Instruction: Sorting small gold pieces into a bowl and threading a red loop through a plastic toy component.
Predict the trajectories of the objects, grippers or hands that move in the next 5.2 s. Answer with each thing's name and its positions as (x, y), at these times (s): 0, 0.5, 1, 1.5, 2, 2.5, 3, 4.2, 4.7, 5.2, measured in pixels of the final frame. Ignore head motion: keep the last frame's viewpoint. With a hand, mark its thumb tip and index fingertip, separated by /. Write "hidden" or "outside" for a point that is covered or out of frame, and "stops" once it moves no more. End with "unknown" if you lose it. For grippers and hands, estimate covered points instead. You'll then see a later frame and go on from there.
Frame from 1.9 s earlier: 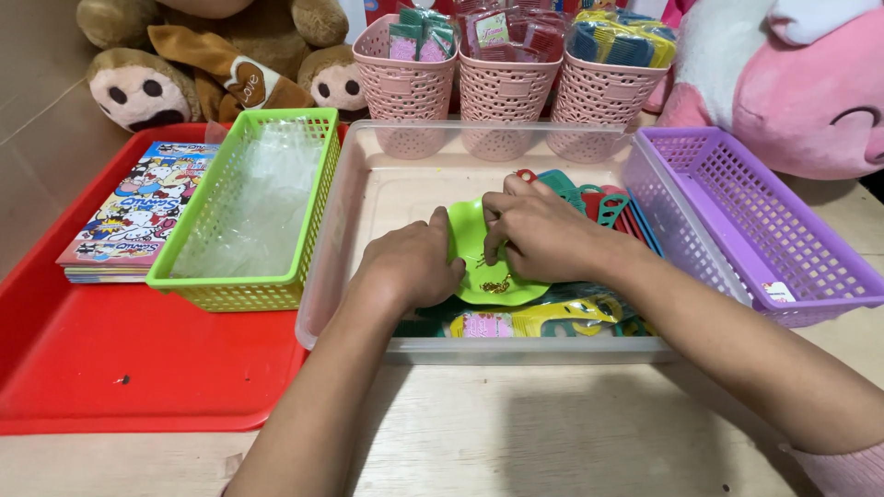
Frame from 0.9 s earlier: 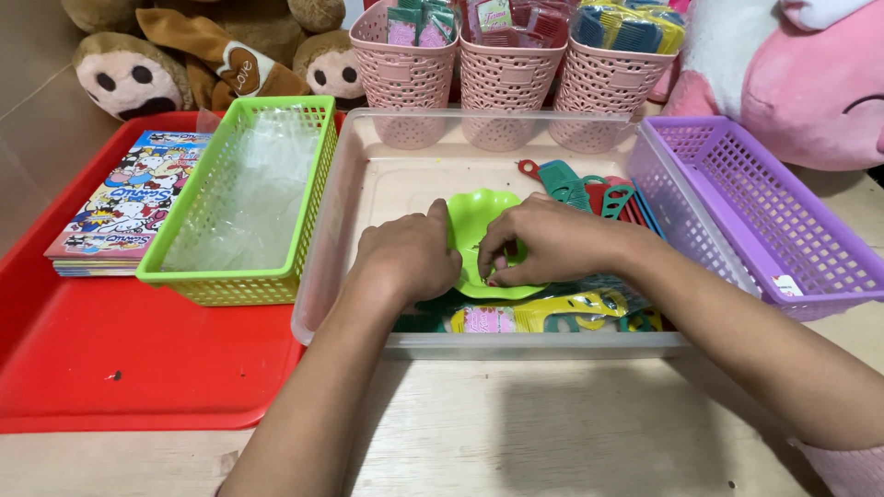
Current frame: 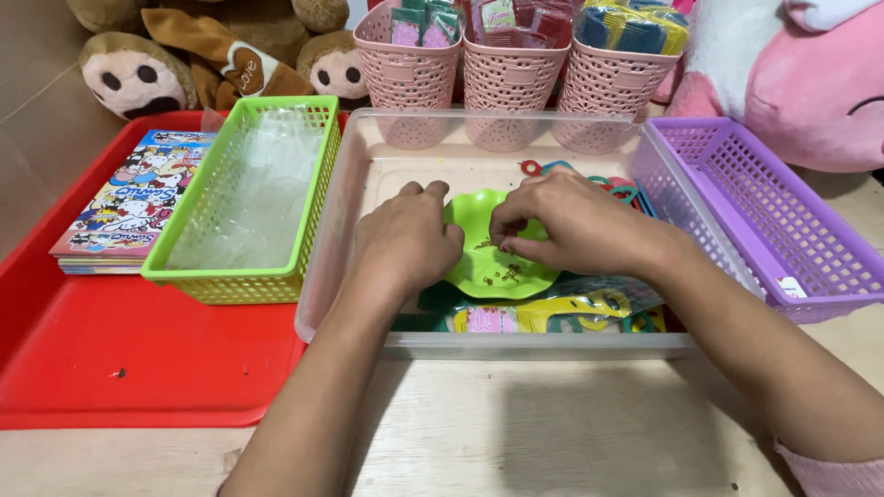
small gold pin: hidden hidden hidden hidden (500, 187) (506, 177) (501, 173) (501, 163) (505, 163) hidden
left hand: (445, 230)/(439, 194) (456, 208)/(458, 187) (460, 215)/(454, 199) (462, 217)/(456, 203) (492, 204)/(489, 185) (495, 179)/(496, 176) (486, 173)/(491, 174) (489, 163)/(495, 169) (492, 161)/(498, 163) (507, 171)/(514, 172)
right hand: (506, 249)/(501, 248) (505, 251)/(491, 254) (499, 257)/(491, 264) (500, 251)/(491, 259) (511, 182)/(510, 157) (515, 166)/(506, 153) (507, 173)/(500, 161) (511, 162)/(512, 159) (509, 159)/(511, 164) (526, 199)/(528, 189)

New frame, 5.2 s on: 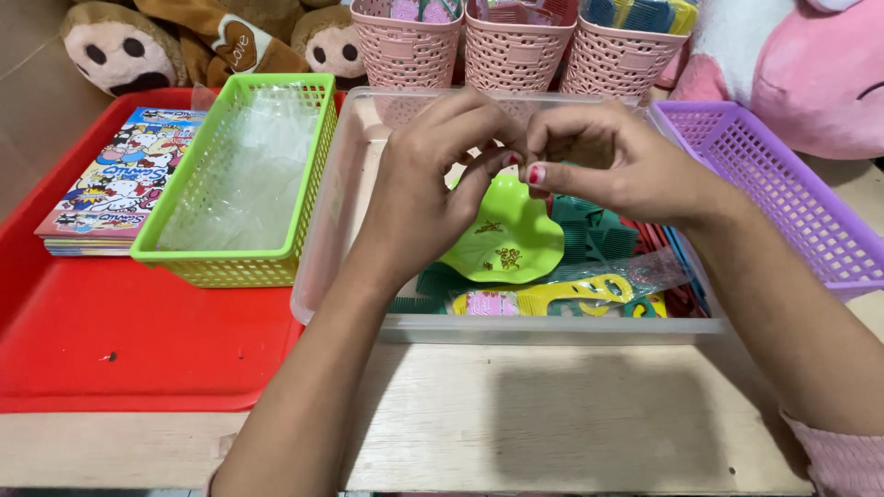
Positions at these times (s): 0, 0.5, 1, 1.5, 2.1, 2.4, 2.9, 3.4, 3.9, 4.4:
small gold pin: hidden hidden hidden hidden (503, 139) (503, 139) (500, 141) (488, 162) (489, 206) hidden
left hand: (510, 150)/(517, 151) (508, 147)/(499, 148) (491, 143)/(491, 152) (501, 142)/(498, 152) (492, 134)/(489, 141) (491, 134)/(488, 141) (481, 133)/(478, 137) (436, 84)/(435, 101) (424, 102)/(421, 127) (439, 119)/(449, 135)
right hand: (528, 181)/(530, 170) (510, 158)/(512, 159) (509, 162)/(514, 166) (507, 160)/(510, 164) (517, 139)/(527, 154) (517, 141)/(533, 154) (513, 146)/(518, 152) (505, 169)/(510, 167) (502, 212)/(506, 204) (501, 223)/(512, 218)

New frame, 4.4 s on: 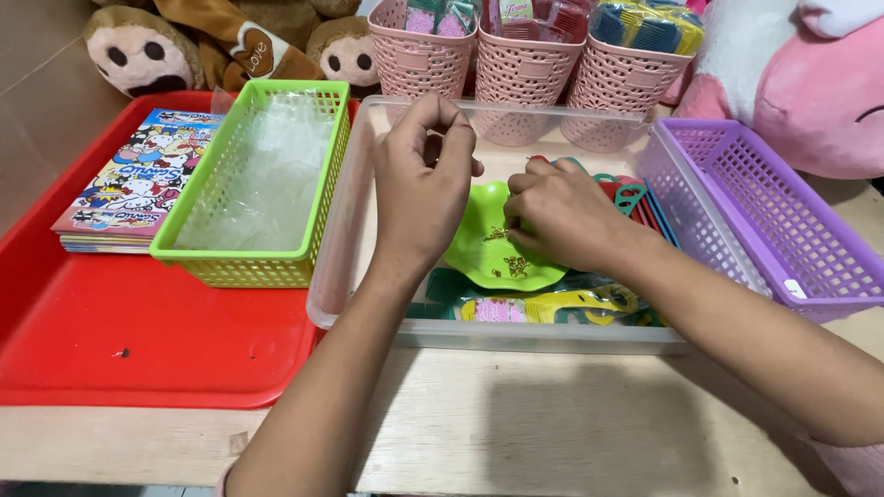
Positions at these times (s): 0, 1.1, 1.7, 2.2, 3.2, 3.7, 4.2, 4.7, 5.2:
left hand: (459, 129)/(469, 144) (466, 134)/(472, 147) (469, 136)/(476, 148) (473, 137)/(479, 150) (483, 169)/(485, 168) (511, 190)/(513, 166) (527, 169)/(509, 148) (527, 166)/(518, 138) (523, 170)/(529, 134)
right hand: (511, 231)/(522, 227) (509, 267)/(497, 257) (511, 268)/(513, 269) (514, 262)/(513, 268) (527, 208)/(521, 212) (526, 169)/(519, 179) (536, 152)/(520, 156) (542, 158)/(514, 134) (539, 155)/(514, 154)

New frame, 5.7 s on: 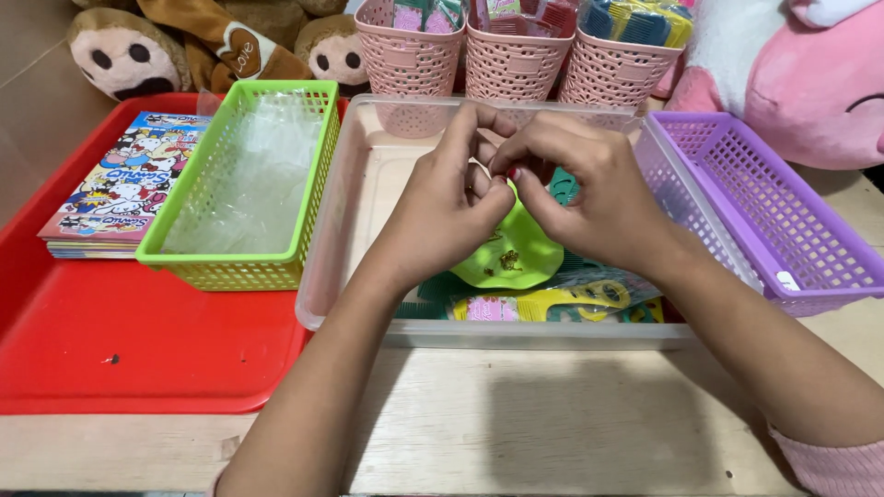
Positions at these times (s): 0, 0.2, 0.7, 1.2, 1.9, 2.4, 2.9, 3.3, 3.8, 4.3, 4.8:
small gold pin: hidden hidden (508, 143) (506, 140) (508, 148) (509, 154) (510, 163) (510, 165) (522, 150) stops
left hand: (503, 187)/(511, 141) (505, 174)/(506, 117) (508, 169)/(478, 75) (504, 150)/(495, 145) (516, 154)/(510, 149) (498, 160)/(499, 157) (499, 172)/(495, 175) (506, 177)/(492, 184) (514, 140)/(510, 146) (506, 131)/(500, 143) (504, 136)/(503, 148)
right hand: (519, 168)/(494, 171) (523, 157)/(501, 161) (519, 143)/(515, 132) (539, 136)/(508, 127) (520, 139)/(527, 136) (518, 141)/(518, 146) (525, 151)/(523, 154) (526, 157)/(533, 158) (539, 148)/(542, 154) (512, 149)/(516, 143) (516, 146)/(516, 137)

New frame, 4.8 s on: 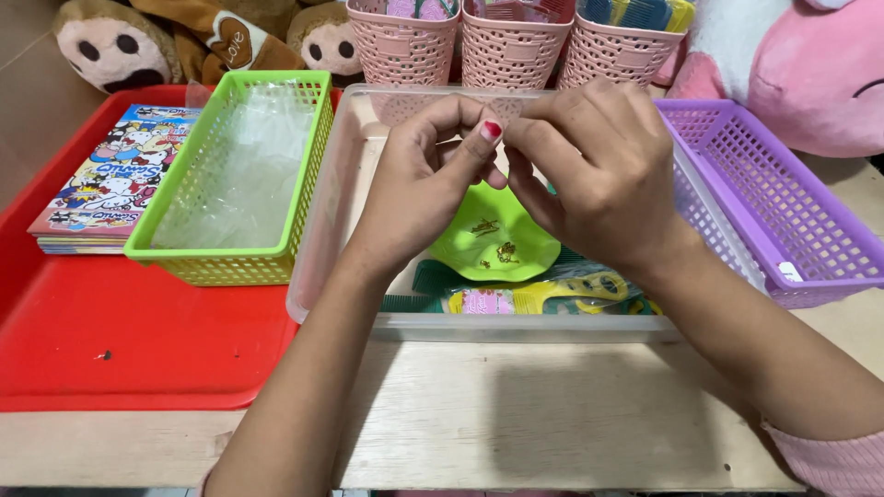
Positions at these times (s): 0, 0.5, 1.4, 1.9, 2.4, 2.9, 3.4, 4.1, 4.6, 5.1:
small gold pin: (515, 137) (514, 136) (509, 131) (507, 130) (510, 132) (501, 143) (491, 218) hidden hidden hidden
left hand: (498, 125)/(497, 138) (504, 137)/(499, 142) (495, 133)/(488, 145) (494, 135)/(487, 144) (496, 135)/(487, 144) (484, 134)/(481, 142) (375, 92)/(393, 91) (414, 101)/(431, 106) (424, 103)/(440, 102) (430, 109)/(446, 113)
right hand: (510, 135)/(510, 126) (530, 130)/(540, 128) (515, 123)/(524, 120) (518, 116)/(531, 127) (527, 142)/(522, 122) (518, 149)/(522, 148) (511, 220)/(517, 225) (526, 206)/(529, 203) (496, 212)/(499, 205) (514, 249)/(509, 241)

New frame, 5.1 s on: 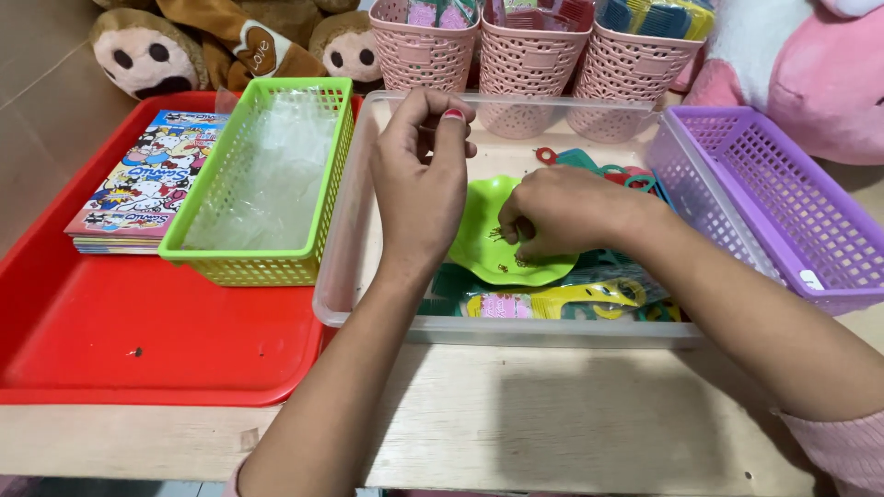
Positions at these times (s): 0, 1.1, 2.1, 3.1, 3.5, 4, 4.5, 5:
small gold pin: hidden hidden (550, 179) (551, 180) (550, 183) (546, 188) (544, 185) (531, 204)
left hand: (453, 117)/(469, 121) (453, 117)/(469, 121) (540, 186)/(545, 180) (537, 181)/(551, 179) (538, 182)/(552, 181) (534, 198)/(536, 194) (534, 181)/(539, 189) (482, 149)/(487, 148)
right hand: (530, 253)/(525, 246) (505, 239)/(526, 246) (548, 179)/(546, 185) (552, 181)/(550, 183) (549, 187)/(545, 188) (544, 192)/(543, 197) (554, 181)/(548, 172) (545, 210)/(535, 202)

